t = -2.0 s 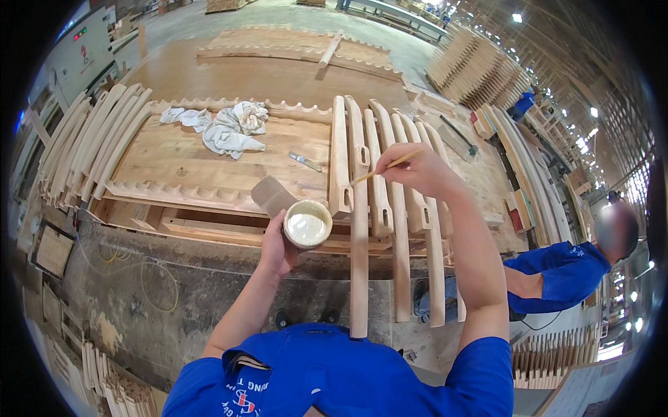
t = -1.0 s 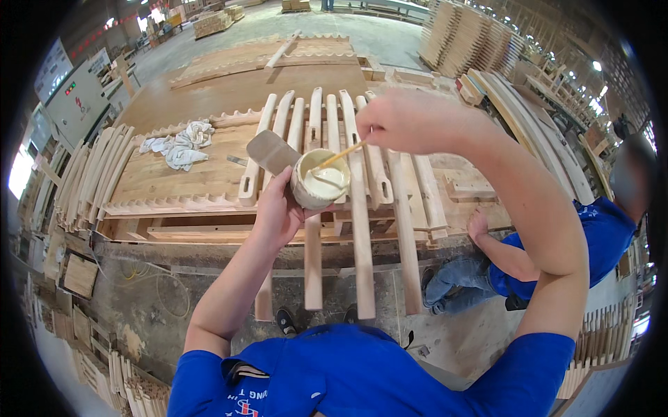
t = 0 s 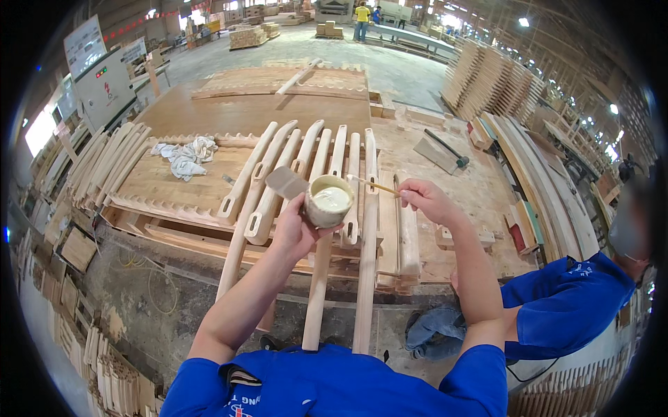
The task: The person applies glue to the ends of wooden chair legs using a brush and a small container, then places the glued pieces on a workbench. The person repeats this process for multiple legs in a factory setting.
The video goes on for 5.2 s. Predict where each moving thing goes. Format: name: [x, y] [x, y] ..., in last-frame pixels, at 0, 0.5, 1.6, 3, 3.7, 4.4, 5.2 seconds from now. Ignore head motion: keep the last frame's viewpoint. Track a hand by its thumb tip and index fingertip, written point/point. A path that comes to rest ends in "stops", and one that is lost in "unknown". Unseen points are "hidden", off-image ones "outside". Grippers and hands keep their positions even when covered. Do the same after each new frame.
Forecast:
small round glue container with brown flap: [329, 200] [262, 239] [266, 249] [272, 249] [298, 247] [306, 267] [293, 266]
thin yellow-handled glue brush: [379, 187] [391, 182] [389, 195] [395, 181] [339, 235] [333, 283] [376, 231]
left hand: [301, 195]/[321, 190] [240, 235]/[262, 224] [245, 241]/[267, 231] [249, 243]/[274, 234] [270, 234]/[293, 231] [278, 251]/[306, 251] [266, 255]/[291, 250]
right hand: [401, 194]/[399, 198] [407, 183]/[409, 185] [407, 190]/[410, 192] [408, 186]/[412, 188] [376, 228]/[381, 227] [359, 303]/[360, 299] [397, 238]/[398, 237]

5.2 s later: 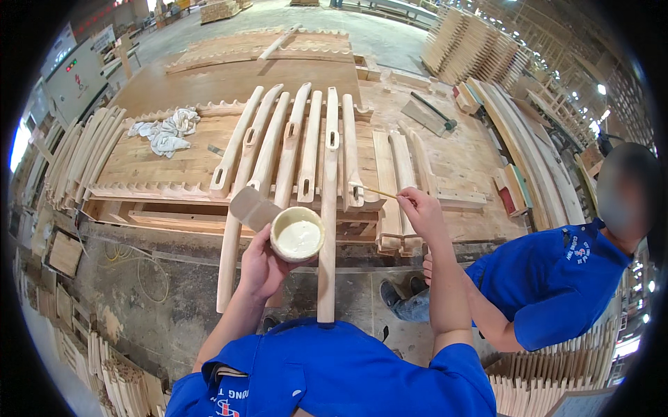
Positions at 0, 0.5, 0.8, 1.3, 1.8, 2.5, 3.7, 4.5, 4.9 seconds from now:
small round glue container with brown flap: [297, 235] [275, 237] [278, 238] [277, 238] [277, 238] [307, 229] [303, 183] [272, 214] [275, 214]
thin yellow-handled glue brush: [379, 192] [373, 193] [375, 200] [379, 194] [378, 195] [352, 203] [359, 135] [349, 136] [353, 134]
left hand: [268, 226]/[293, 218] [248, 233]/[272, 220] [251, 235]/[274, 221] unknown
right hand: [401, 197]/[401, 197] [397, 191]/[398, 191] [397, 197]/[398, 198] [402, 192]/[401, 194] [401, 204]/[401, 205] [389, 193]/[391, 192] [377, 138]/[377, 141] [366, 136]/[368, 138] [370, 137]/[372, 139]

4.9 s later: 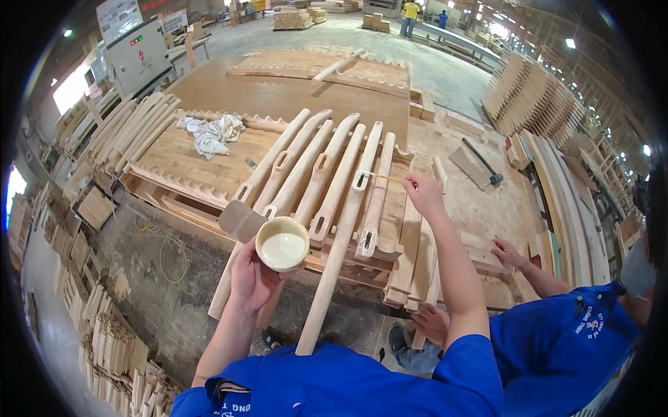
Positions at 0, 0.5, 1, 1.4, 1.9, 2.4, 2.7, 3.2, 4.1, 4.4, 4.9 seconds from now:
small round glue container with brown flap: [283, 244] [283, 248] [278, 249] [278, 247] [285, 242] [262, 257] [257, 258] [280, 255] [233, 231] stops
thin yellow-handled glue brush: [385, 177] [381, 191] [379, 190] [383, 189] [346, 251] [277, 261] [284, 272] [320, 275] [348, 233] [348, 240] [354, 226]
left hand: [255, 238]/[283, 228] [258, 241]/[283, 230] [251, 243]/[276, 232] [250, 242]/[276, 230] [255, 233]/[278, 224] [237, 241]/[263, 239] [235, 240]/[260, 240] [254, 237]/[279, 238] [214, 222]/[236, 215] stops
right hand: [402, 183]/[404, 186] [402, 194]/[404, 193] [398, 193]/[401, 190] [404, 199]/[406, 196] [389, 263]/[388, 258] [307, 272]/[311, 269] [302, 291]/[307, 287] [337, 291]/[338, 284] [371, 239]/[375, 240] [371, 246]/[374, 246] [375, 238]/[379, 237]

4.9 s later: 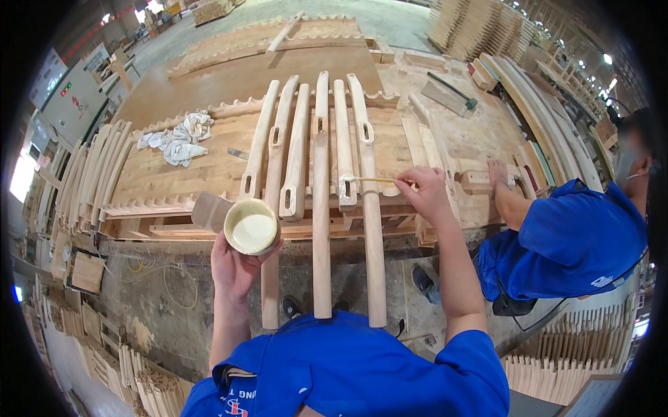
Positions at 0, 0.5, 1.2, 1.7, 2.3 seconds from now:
small round glue container with brown flap: [252, 227] [251, 229] [260, 227] [281, 222] [253, 213]
thin yellow-handled glue brush: [376, 179] [378, 199] [374, 208] [314, 214] [285, 217]
left hand: [227, 227]/[249, 209] [228, 231]/[250, 213] [234, 227]/[257, 210] [246, 214]/[272, 204] [228, 200]/[252, 196]
right hand: [400, 185]/[403, 184] [402, 202]/[404, 201] [403, 207]/[406, 205] [353, 208]/[359, 206] [304, 229]/[310, 227]

